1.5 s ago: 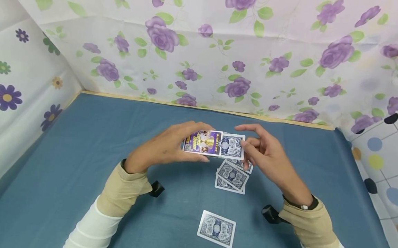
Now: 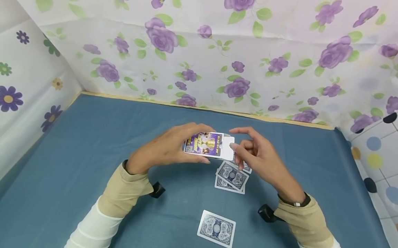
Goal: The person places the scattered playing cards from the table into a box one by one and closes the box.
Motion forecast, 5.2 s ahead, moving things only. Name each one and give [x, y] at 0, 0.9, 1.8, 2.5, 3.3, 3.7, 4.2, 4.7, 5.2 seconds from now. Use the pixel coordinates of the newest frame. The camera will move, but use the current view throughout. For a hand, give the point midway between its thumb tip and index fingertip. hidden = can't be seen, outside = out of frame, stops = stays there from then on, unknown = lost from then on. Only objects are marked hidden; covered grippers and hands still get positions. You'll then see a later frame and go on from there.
blue-backed playing card: [242, 164] [242, 164] [242, 164] [242, 164] [241, 160] [243, 157] [253, 137] [251, 135] [247, 138]
right hand: [228, 138] [220, 144] [228, 138] [239, 148] [241, 159] [242, 153] [252, 131] [252, 130] [247, 133]

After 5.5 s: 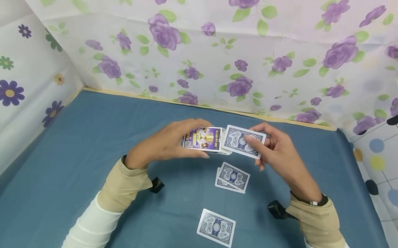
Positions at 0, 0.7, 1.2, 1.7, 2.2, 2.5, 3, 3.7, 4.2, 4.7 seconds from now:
purple playing card box: [202, 138] [201, 139] [206, 144] [208, 147] [208, 147] [210, 149] [210, 148] [209, 148] [206, 144] [206, 144]
blue-backed playing card: [244, 141] [238, 146] [233, 149] [231, 152] [231, 152] [232, 153] hidden hidden hidden hidden
left hand: [207, 142] [208, 143] [212, 147] [214, 149] [213, 149] [215, 152] [215, 151] [214, 150] [211, 147] [210, 146]
right hand: [243, 135] [238, 141] [234, 146] [227, 144] [229, 143] [228, 146] [226, 145] [226, 145] [235, 148] [240, 171]

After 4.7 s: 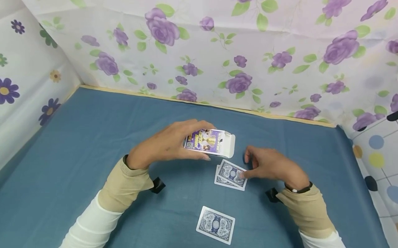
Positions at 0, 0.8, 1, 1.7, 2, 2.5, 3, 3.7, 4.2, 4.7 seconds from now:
blue-backed playing card: [233, 173] [234, 172] [232, 169] [235, 164] [239, 157] [244, 135] [249, 125] [239, 137] [235, 142] [233, 143]
right hand: [240, 168] [239, 170] [239, 169] [238, 163] [239, 154] [245, 132] [253, 121] [241, 132] [237, 136] [235, 137]

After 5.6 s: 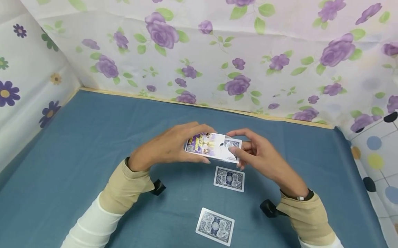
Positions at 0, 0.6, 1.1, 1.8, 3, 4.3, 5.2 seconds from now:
purple playing card box: [204, 145] [204, 144] [208, 148] [208, 148] [200, 140] stops
blue-backed playing card: [229, 179] [229, 179] [229, 179] [229, 179] [229, 179] [239, 167] [255, 154]
left hand: [209, 148] [209, 147] [212, 151] [212, 151] [204, 144] stops
right hand: [226, 143] [227, 140] [221, 145] [221, 145] [232, 180] [244, 158] [261, 143]

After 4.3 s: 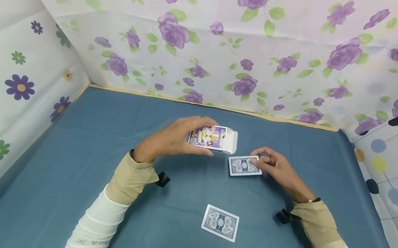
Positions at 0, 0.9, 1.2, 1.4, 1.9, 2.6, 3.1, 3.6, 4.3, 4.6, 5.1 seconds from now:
purple playing card box: [208, 136] [209, 137] [208, 138] [210, 139] [214, 145] [215, 146] [216, 148] [216, 147] [218, 150] [217, 149] [219, 151]
blue-backed playing card: [245, 165] [262, 153] [263, 148] [266, 148] [258, 151] [247, 151] [242, 154] [239, 152] [241, 155] stops
left hand: [212, 140] [212, 141] [213, 142] [214, 143] [218, 148] [220, 149] [220, 151] [220, 151] [222, 153] stops
right hand: [250, 157] [268, 143] [270, 139] [273, 138] [265, 140] [255, 145] [249, 147] [251, 144] [245, 147] [244, 147] [238, 150]

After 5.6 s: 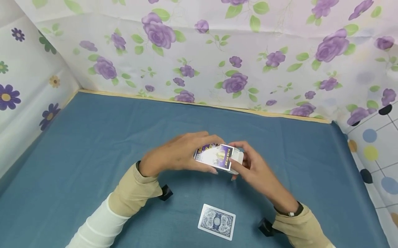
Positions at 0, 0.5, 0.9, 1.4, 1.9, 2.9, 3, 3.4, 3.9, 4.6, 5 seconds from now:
purple playing card box: [213, 155] [212, 153] [210, 150] [208, 150] [207, 147] [206, 147] [205, 146] [204, 145] [205, 144] [207, 148] [211, 153]
blue-backed playing card: [216, 221] [216, 221] [216, 221] [216, 221] [216, 221] [217, 218] [216, 214] [217, 195] [243, 166] [242, 160] [238, 162]
left hand: [217, 158] [217, 157] [214, 153] [213, 153] [210, 149] [210, 149] [209, 149] [208, 147] [209, 147] [212, 151] [215, 156]
right hand: [225, 152] [227, 150] [238, 142] [233, 162] [222, 204] [220, 214] [220, 211] [216, 194] [245, 168] [241, 162] [239, 165]

